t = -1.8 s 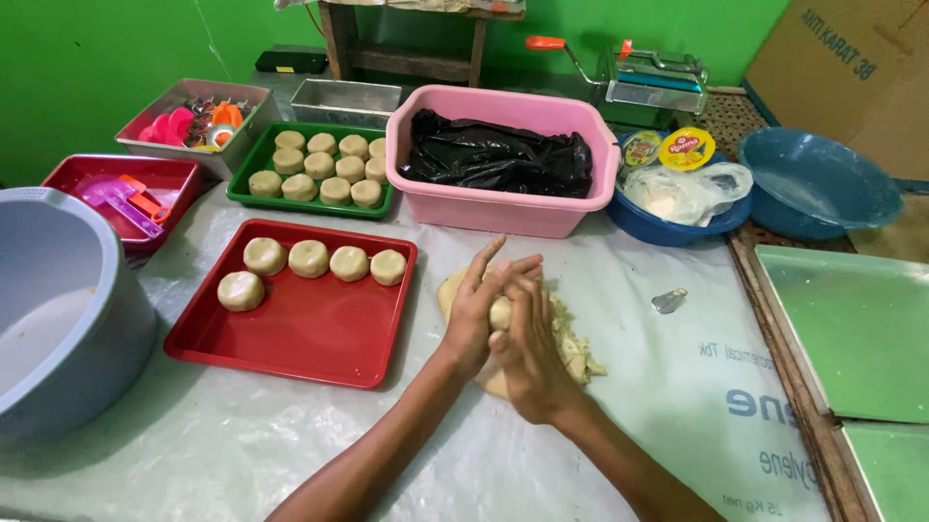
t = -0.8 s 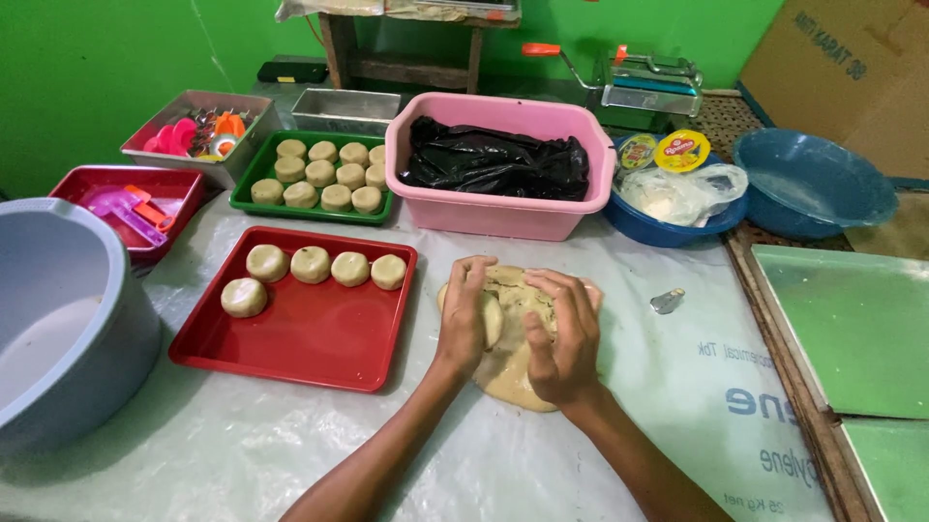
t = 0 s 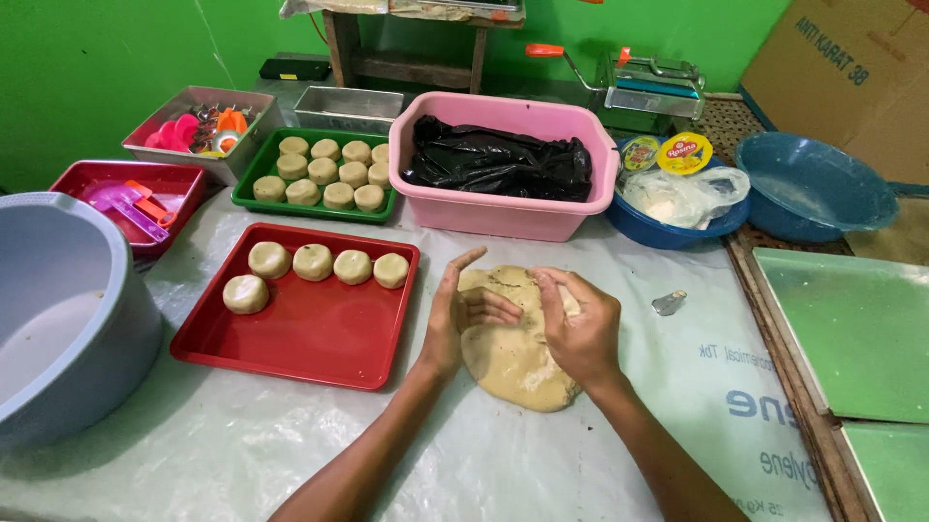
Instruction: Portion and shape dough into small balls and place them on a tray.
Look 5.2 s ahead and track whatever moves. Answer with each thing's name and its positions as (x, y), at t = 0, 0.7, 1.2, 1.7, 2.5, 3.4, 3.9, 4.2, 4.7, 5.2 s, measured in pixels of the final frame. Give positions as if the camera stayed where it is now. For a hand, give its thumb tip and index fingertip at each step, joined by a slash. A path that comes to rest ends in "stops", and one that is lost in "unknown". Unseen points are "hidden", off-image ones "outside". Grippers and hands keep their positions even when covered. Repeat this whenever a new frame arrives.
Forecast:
small piece of dough: (569, 309) (552, 319) (477, 318) (469, 308) (510, 343) (568, 310) (540, 297) (486, 320) stops
left hand: (445, 271)/(483, 250) (467, 280)/(482, 251) (467, 272)/(479, 256) (501, 282)/(488, 255) (450, 268)/(494, 259) (476, 287)/(497, 264) (499, 295)/(498, 260) (492, 285)/(478, 242) (460, 266)/(494, 282) (428, 265)/(480, 262)
right hand: (540, 280)/(529, 275) (569, 274)/(539, 320) (482, 335)/(475, 287) (503, 321)/(515, 274) (481, 335)/(481, 295) (583, 256)/(556, 298) (581, 266)/(547, 275) (500, 306)/(481, 295) (526, 300)/(521, 278) (483, 360)/(471, 298)

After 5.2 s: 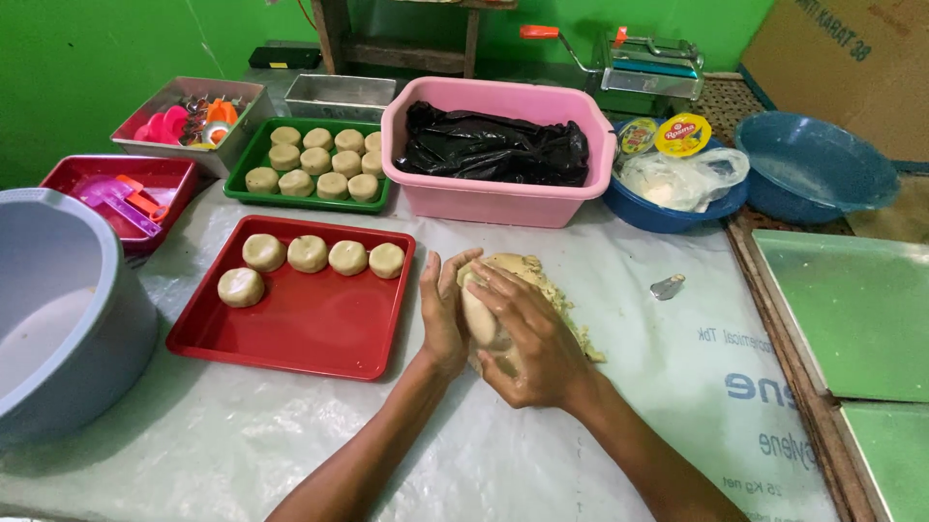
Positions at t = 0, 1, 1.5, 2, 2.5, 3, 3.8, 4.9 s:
small piece of dough: (480, 315) (565, 294) (571, 290) (568, 292) (549, 299) (515, 289) (523, 295) (531, 295)
left hand: (423, 255)/(477, 251) (463, 269)/(503, 243) (459, 272)/(485, 239) (450, 271)/(463, 233) (451, 274)/(462, 237) (439, 272)/(453, 239) stops
right hand: (480, 350)/(466, 288) (552, 274)/(556, 253) (570, 243)/(557, 270) (548, 259)/(545, 304) (551, 258)/(537, 292) (535, 271)/(521, 263) (523, 292)/(512, 258) (517, 294)/(512, 260)

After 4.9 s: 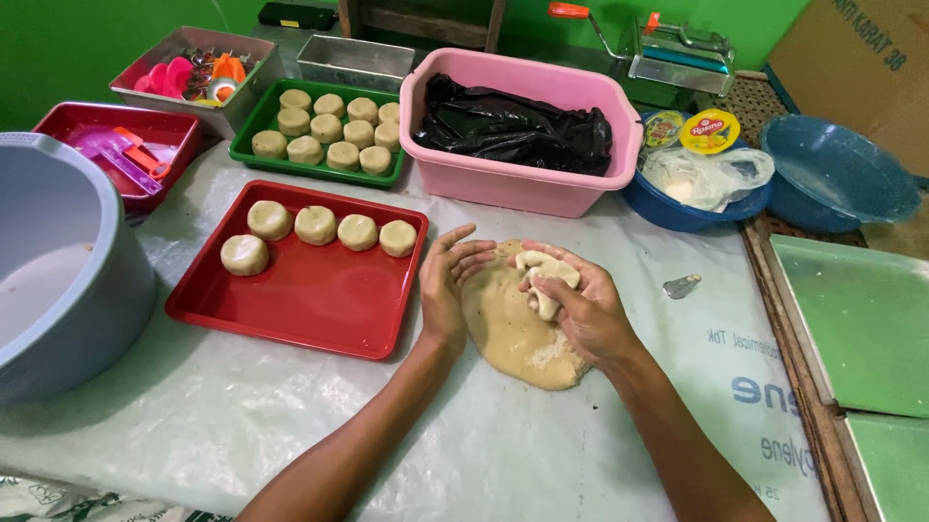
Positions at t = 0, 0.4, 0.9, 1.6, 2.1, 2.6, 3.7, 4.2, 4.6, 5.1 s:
small piece of dough: (547, 280) (561, 292) (571, 299) (580, 282) (502, 274) (493, 275) (588, 312) (506, 305) (497, 283) (484, 278)
left hand: (453, 250)/(472, 224) (453, 248)/(470, 225) (461, 259)/(483, 230) (521, 287)/(526, 249) (527, 265)/(517, 234) (510, 245)/(516, 246) (485, 247)/(512, 232) (488, 250)/(508, 230) (534, 286)/(513, 224) (520, 263)/(514, 234)
right hand: (534, 277)/(529, 243) (547, 283)/(533, 270) (579, 247)/(569, 279) (630, 247)/(593, 266) (504, 297)/(508, 301) (539, 304)/(541, 281) (547, 285)/(579, 328) (517, 320)/(499, 298) (497, 313)/(526, 251) (520, 312)/(531, 260)

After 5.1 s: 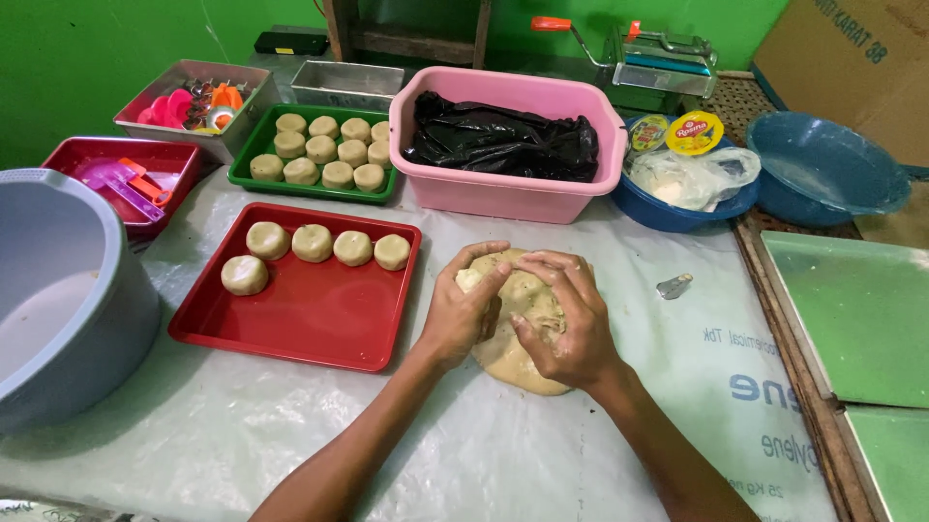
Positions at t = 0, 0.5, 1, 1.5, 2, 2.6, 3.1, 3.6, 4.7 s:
small piece of dough: (473, 286) (502, 300) (525, 289) (528, 292) (529, 290) (547, 276) (541, 274) (532, 282) (548, 282)
left hand: (507, 270)/(501, 242) (484, 270)/(483, 224) (534, 318)/(486, 236) (532, 317)/(499, 227) (523, 314)/(501, 235) (520, 292)/(490, 229) (511, 277)/(489, 231) (514, 288)/(485, 228) (532, 316)/(506, 247)
right hand: (508, 317)/(516, 266) (494, 320)/(503, 285) (528, 279)/(534, 286) (541, 284)/(538, 281) (516, 302)/(540, 315) (546, 273)/(554, 292) (530, 306)/(543, 282) (523, 314)/(536, 299) (528, 279)/(536, 313)

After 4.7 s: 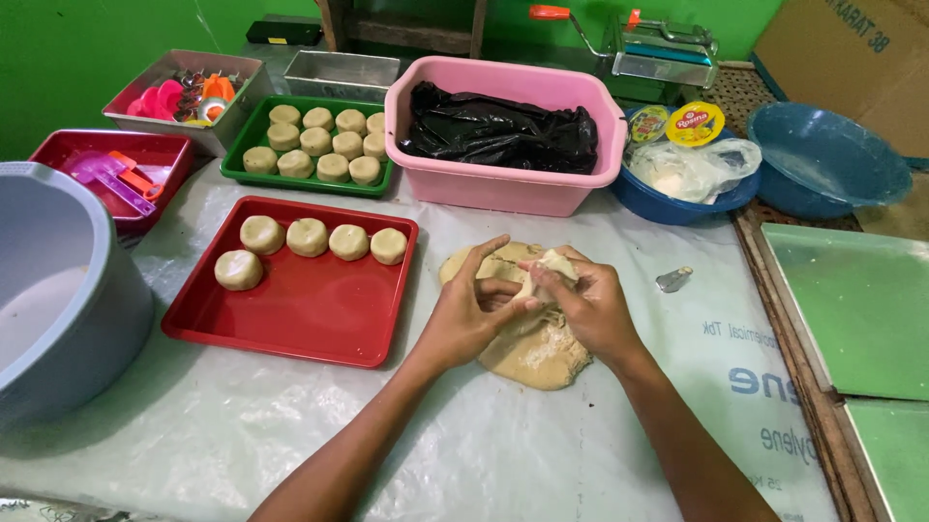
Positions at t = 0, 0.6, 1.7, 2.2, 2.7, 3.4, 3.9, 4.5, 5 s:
small piece of dough: (547, 274) (521, 297) (588, 288) (552, 286) (498, 300) (496, 298) (507, 305) (589, 267) (523, 285)
left hand: (532, 308)/(505, 239) (512, 287)/(495, 239) (479, 261)/(499, 258) (483, 271)/(498, 257) (531, 298)/(477, 221) (508, 281)/(506, 250) (497, 260)/(504, 235) (476, 232)/(498, 228) (517, 226)/(533, 200)
right hand: (528, 271)/(536, 305) (533, 291)/(522, 270) (600, 227)/(582, 291) (562, 257)/(550, 262) (523, 292)/(513, 261) (543, 284)/(550, 227) (493, 312)/(500, 265) (576, 224)/(558, 267) (558, 255)/(555, 266)

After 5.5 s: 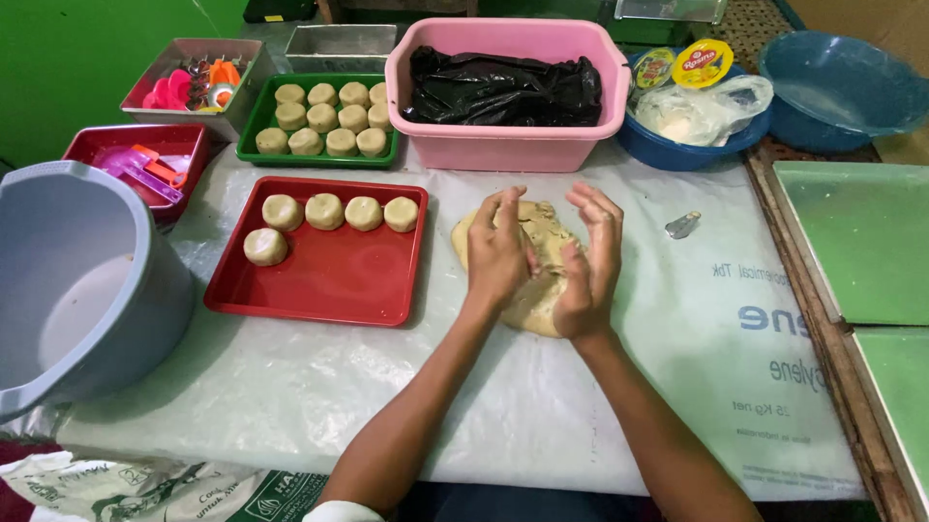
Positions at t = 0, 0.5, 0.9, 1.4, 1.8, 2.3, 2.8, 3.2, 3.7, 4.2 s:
small piece of dough: (518, 249) (529, 252) (584, 257) (523, 274) (566, 265) (534, 258) (509, 253) (496, 240) (534, 265) (582, 264)
left hand: (511, 194)/(523, 192) (480, 174)/(520, 190) (492, 184)/(524, 199) (479, 201)/(542, 175) (539, 223)/(556, 173) (507, 217)/(534, 178) (478, 179)/(530, 187) (443, 175)/(529, 171) (466, 184)/(562, 209) (510, 195)/(565, 198)
right hand: (568, 239)/(563, 192) (510, 256)/(515, 224) (561, 218)/(546, 271) (500, 288)/(518, 210) (580, 224)/(586, 168) (559, 233)/(565, 180) (669, 221)/(624, 186) (585, 255)/(563, 212) (505, 256)/(512, 218) (573, 221)/(555, 251)

